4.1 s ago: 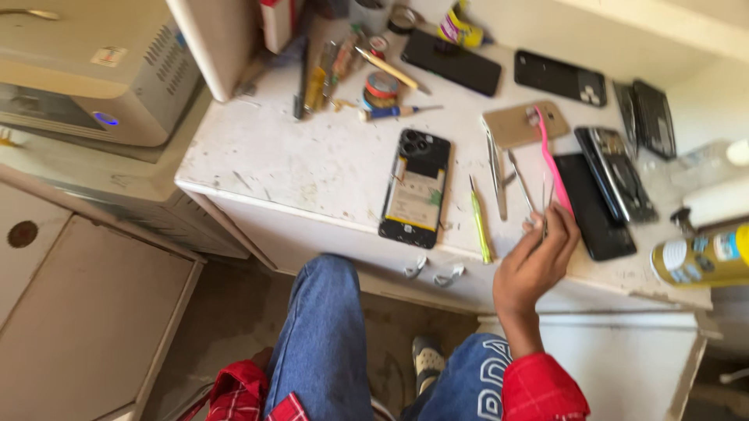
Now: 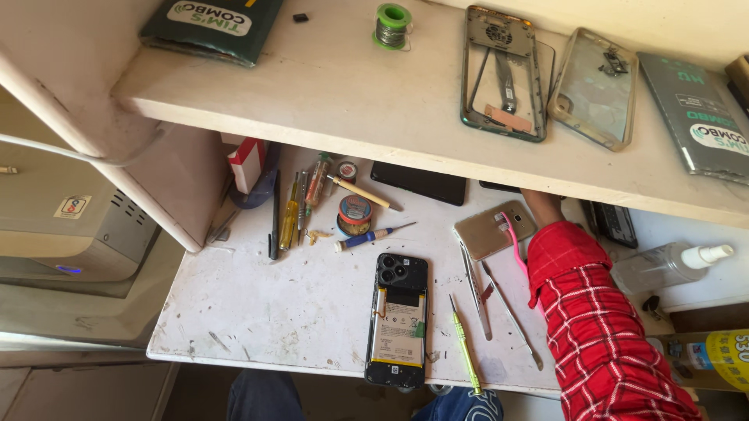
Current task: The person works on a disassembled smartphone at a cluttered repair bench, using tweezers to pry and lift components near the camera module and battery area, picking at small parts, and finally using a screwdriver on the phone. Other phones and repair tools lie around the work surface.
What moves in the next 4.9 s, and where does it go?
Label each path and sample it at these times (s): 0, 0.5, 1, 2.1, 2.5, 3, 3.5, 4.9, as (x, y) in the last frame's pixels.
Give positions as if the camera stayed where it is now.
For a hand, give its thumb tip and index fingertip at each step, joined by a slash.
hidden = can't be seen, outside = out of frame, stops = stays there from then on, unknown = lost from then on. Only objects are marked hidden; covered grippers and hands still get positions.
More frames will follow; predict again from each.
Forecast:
curved silver tweezers: hidden hidden (497, 277) (475, 271) (469, 275) (504, 310) (532, 332) (491, 346)
right hand: (519, 143)/(527, 136) (540, 160)/(542, 156) (480, 276)/(479, 271) (456, 270)/(457, 267) (455, 275)/(457, 271) (486, 307)/(491, 297) (513, 327)/(518, 318) (479, 343)/(491, 322)

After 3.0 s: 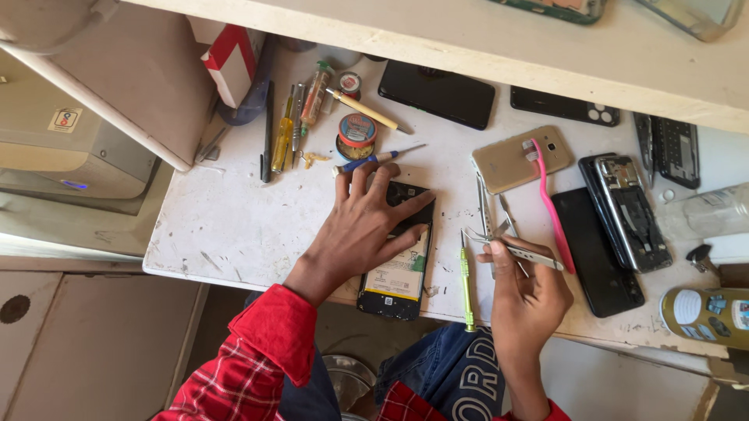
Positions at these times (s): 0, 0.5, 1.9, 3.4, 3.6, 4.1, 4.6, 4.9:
curved silver tweezers: (517, 250) (545, 275) (498, 285) hidden (498, 269) (496, 265) (523, 275) (549, 272)
left hand: (423, 230)/(429, 193) (406, 226)/(417, 201) (348, 163)/(347, 153) (408, 202)/(382, 167) (410, 201)/(383, 167) (411, 200)/(385, 167) (413, 210)/(390, 175) (409, 204)/(389, 173)
right hand: (497, 246)/(504, 236) (524, 268)/(532, 259) (486, 282)/(502, 261) (490, 247)/(509, 219) (502, 287)/(523, 265) (496, 289)/(509, 287) (537, 285)/(542, 286) (564, 279)/(570, 278)

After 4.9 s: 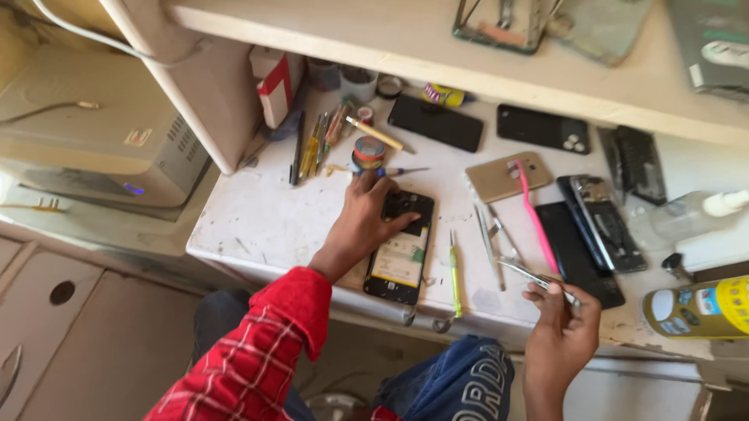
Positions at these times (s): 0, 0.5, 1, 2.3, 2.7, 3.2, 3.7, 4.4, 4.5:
curved silver tweezers: (541, 281) (562, 271) (495, 217) (448, 167) (442, 164) (429, 163) (429, 163) (491, 220) (498, 231)
left hand: (413, 216)/(396, 189) (356, 234)/(353, 229) (349, 236)/(340, 222) (426, 286)/(393, 232) (430, 289)/(395, 230) (432, 290)/(397, 230) (432, 288)/(398, 228) (413, 276)/(389, 224) (411, 275)/(388, 222)
right hand: (555, 287)/(561, 287) (566, 274)/(574, 266) (482, 224)/(488, 214) (436, 175)/(449, 178) (431, 170)/(446, 175) (420, 169)/(435, 174) (419, 170)/(434, 177) (483, 224)/(491, 214) (487, 233)/(497, 224)

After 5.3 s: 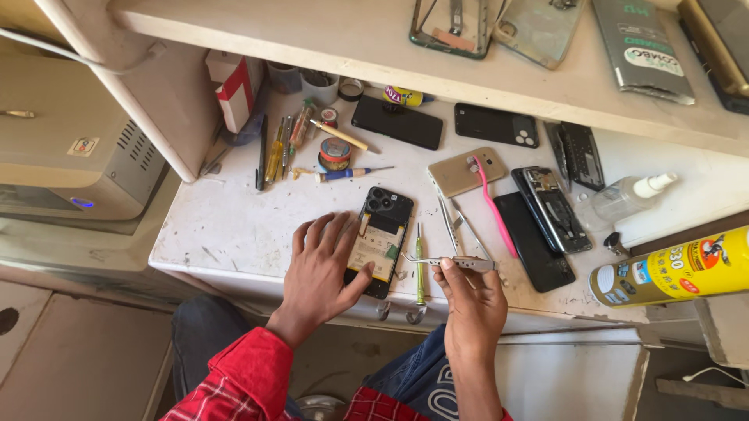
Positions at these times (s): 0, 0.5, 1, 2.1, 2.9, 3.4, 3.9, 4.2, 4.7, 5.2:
curved silver tweezers: (454, 262) (449, 238) (437, 226) (440, 229) (456, 248) (459, 259) (462, 259) (447, 265) (442, 246) (442, 246)
green precision screwdriver: (419, 267) (419, 267) (419, 267) (419, 267) (419, 267) (419, 267) (419, 267) (419, 267) (422, 264) (448, 243)
left hand: (370, 265)/(354, 219) (373, 266)/(356, 219) (377, 269)/(359, 220) (401, 256)/(396, 217) (399, 257)/(396, 218) (394, 253)/(389, 219) (395, 254)/(392, 220) stops
right hand: (449, 266)/(457, 258) (442, 239)/(450, 236) (428, 229)/(437, 225) (428, 233)/(438, 229) (443, 252)/(456, 245) (447, 261)/(460, 253) (451, 260)/(460, 252) (444, 271)/(448, 256) (417, 297)/(427, 275) (471, 249)/(483, 236)

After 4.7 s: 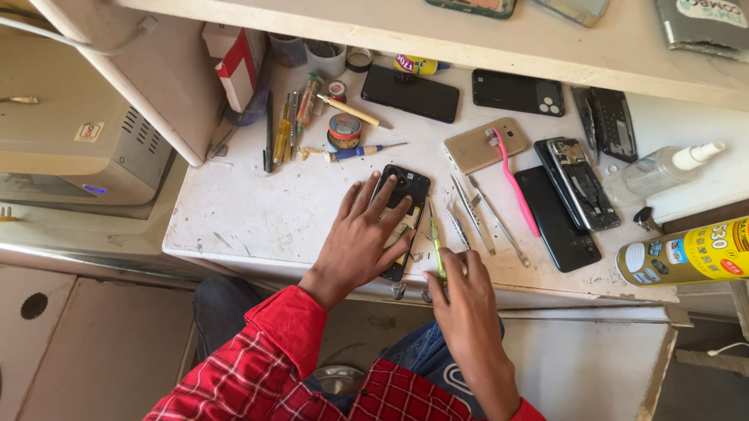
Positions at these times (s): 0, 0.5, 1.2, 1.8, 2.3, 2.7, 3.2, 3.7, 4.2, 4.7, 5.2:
green precision screwdriver: (438, 246) (467, 226) (459, 213) hidden hidden hidden hidden hidden hidden hidden (439, 213)
left hand: (410, 235)/(406, 197) (413, 235)/(409, 197) (415, 233)/(410, 193) (415, 234)/(411, 195) (413, 234)/(408, 196) (404, 230)/(392, 202) (400, 220)/(381, 183) (404, 222)/(386, 194) (396, 189)/(392, 182) (399, 195)/(408, 175) (401, 197)/(415, 174)
right hand: (432, 277)/(443, 255) (489, 229)/(502, 215) (478, 200)/(468, 176) (444, 217)/(432, 191) (434, 224)/(431, 191) (434, 224)/(431, 191) (434, 223)/(431, 190) (435, 223)/(431, 189) (433, 221)/(429, 189) (430, 221)/(427, 190) (437, 214)/(435, 188)

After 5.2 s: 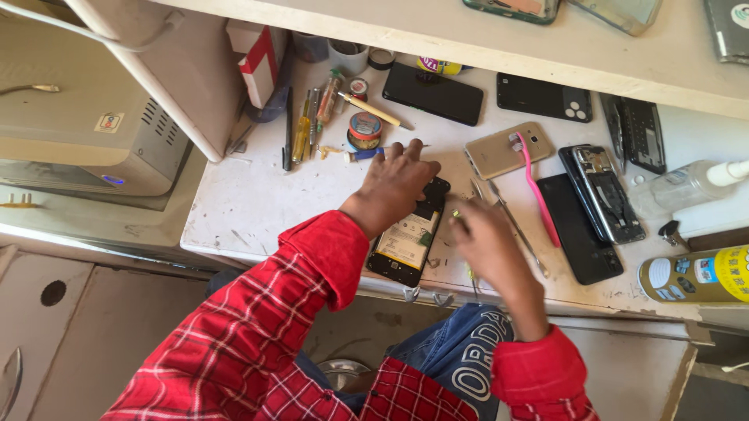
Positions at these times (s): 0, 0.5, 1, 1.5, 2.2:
green precision screwdriver: (458, 219) (484, 163) (474, 158) (472, 159) (466, 164)
right hand: (454, 218)/(452, 191) (497, 147)/(507, 126) (480, 144)/(488, 126) (468, 159)/(474, 152) (459, 162)/(475, 152)

